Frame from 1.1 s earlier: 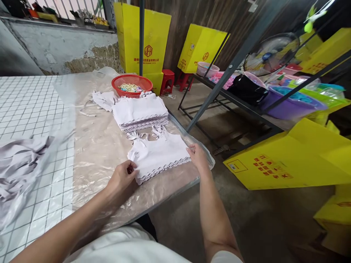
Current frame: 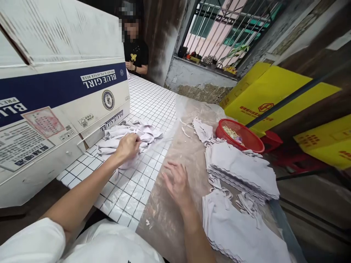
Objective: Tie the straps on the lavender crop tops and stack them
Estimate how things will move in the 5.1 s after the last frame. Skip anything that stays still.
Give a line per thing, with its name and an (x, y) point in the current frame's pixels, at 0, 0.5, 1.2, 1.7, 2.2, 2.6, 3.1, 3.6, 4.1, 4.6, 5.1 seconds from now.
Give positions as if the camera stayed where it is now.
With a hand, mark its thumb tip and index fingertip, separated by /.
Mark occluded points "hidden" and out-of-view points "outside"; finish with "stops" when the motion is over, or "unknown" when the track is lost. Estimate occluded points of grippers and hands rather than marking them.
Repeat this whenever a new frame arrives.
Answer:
lavender crop top: (131, 148) (166, 172) (174, 189) (199, 196) (175, 204) (177, 177) (169, 193) (157, 197) (157, 197) (157, 198) (158, 187)
left hand: (140, 142)/(141, 145) (152, 145)/(149, 146) (163, 179)/(164, 168) (159, 169)/(157, 161) (154, 216)/(149, 222) (150, 164)/(155, 162) (142, 184)/(141, 183) (137, 183)/(137, 187) (140, 183)/(138, 187) (142, 180)/(142, 184) (145, 181)/(147, 183)
right hand: (163, 172)/(162, 165) (173, 177)/(174, 171) (188, 177)/(187, 181) (245, 199)/(234, 194) (205, 180)/(203, 184) (204, 214)/(201, 211) (183, 226)/(179, 218) (192, 206)/(188, 206) (160, 174)/(154, 168) (158, 182)/(158, 181) (163, 182)/(166, 181)

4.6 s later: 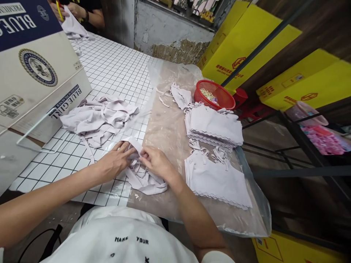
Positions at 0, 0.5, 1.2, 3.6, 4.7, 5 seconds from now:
lavender crop top: (143, 174) (142, 164) (132, 155) (138, 158) (141, 153) (141, 157)
left hand: (125, 162)/(126, 165) (126, 162)/(130, 163) (130, 159)/(120, 161) (163, 135)/(149, 136) (140, 169)/(141, 163) (135, 157)/(133, 159)
right hand: (140, 160)/(140, 158) (147, 158)/(149, 156) (143, 162)/(140, 159) (187, 207)/(186, 207) (158, 153)/(158, 149) (161, 152)/(162, 156)

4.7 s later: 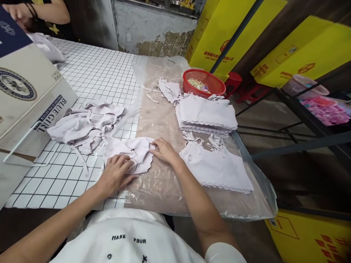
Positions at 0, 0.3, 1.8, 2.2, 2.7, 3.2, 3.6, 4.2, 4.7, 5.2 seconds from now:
lavender crop top: (132, 153) (132, 157) (138, 156) (138, 155) (140, 140) (141, 128) (143, 116) (146, 115) (149, 106) (155, 107)
left hand: (131, 169)/(132, 162) (124, 158)/(123, 160) (108, 141)/(113, 139) (117, 146)/(116, 146) unknown
right hand: (150, 150)/(150, 146) (152, 149)/(154, 152) (168, 150)/(170, 153) (168, 148)/(170, 151) (181, 138)/(181, 139) (191, 119)/(193, 118) (189, 116)/(194, 118) (198, 105)/(190, 103) (202, 90)/(199, 96) (206, 85)/(205, 90)

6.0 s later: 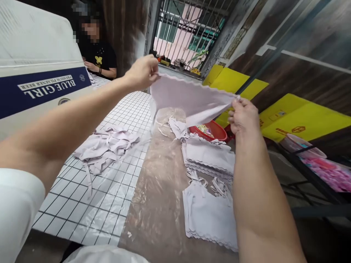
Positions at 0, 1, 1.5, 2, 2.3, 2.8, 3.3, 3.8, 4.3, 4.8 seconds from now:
lavender crop top: (189, 99) (138, 203) (148, 203) (142, 204) (140, 200) (139, 201) (141, 198) (143, 201) (142, 203) (140, 202)
left hand: (155, 78)/(153, 79) (100, 210)/(108, 197) (148, 201)/(153, 194) (169, 201)/(174, 189) (168, 201)/(174, 189) (166, 198)/(170, 192) (169, 200)/(174, 189) (169, 200)/(174, 189) (159, 194)/(157, 191) (157, 196)/(156, 196)

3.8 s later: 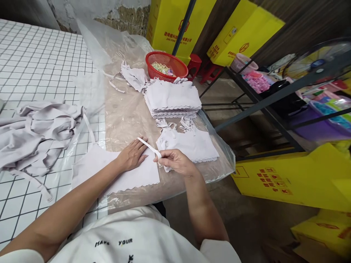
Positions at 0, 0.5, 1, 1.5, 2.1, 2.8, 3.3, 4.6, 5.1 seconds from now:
left hand: (147, 155)/(150, 144) (135, 155)/(133, 153) (134, 158)/(134, 158) (134, 159)/(134, 159) (135, 158)/(133, 160) (134, 158)/(133, 159) (135, 158)/(132, 159) (145, 168)/(147, 153) (116, 158)/(120, 150)
right hand: (156, 161)/(153, 162) (142, 145)/(142, 145) (137, 151)/(136, 153) (137, 154)/(137, 156) (136, 154)/(136, 157) (136, 155)/(136, 157) (134, 152)/(137, 149) (133, 125)/(133, 123) (100, 123)/(104, 124)

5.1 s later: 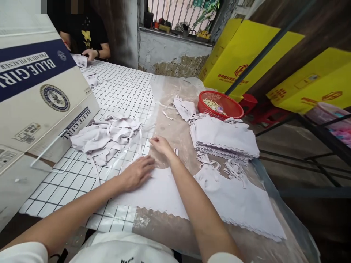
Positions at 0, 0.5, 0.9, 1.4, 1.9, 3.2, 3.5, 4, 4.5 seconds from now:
lavender crop top: (152, 191) (148, 192) (146, 188) (147, 190) (146, 188) (145, 187) (146, 186) (149, 189) (149, 190)
left hand: (153, 177)/(157, 170) (144, 170)/(149, 161) (143, 169)/(149, 161) (143, 169)/(149, 161) (142, 165)/(147, 163) (151, 149)/(143, 155) (148, 154)/(144, 158) (139, 174)/(139, 174) (141, 174)/(141, 175)
right hand: (149, 140)/(152, 142) (137, 184)/(135, 180) (145, 157)/(147, 157) (150, 175)/(150, 177) (158, 179)/(152, 171) (141, 168)/(146, 173) (141, 163)/(144, 166) (144, 168)/(146, 169) (145, 171)/(146, 171)

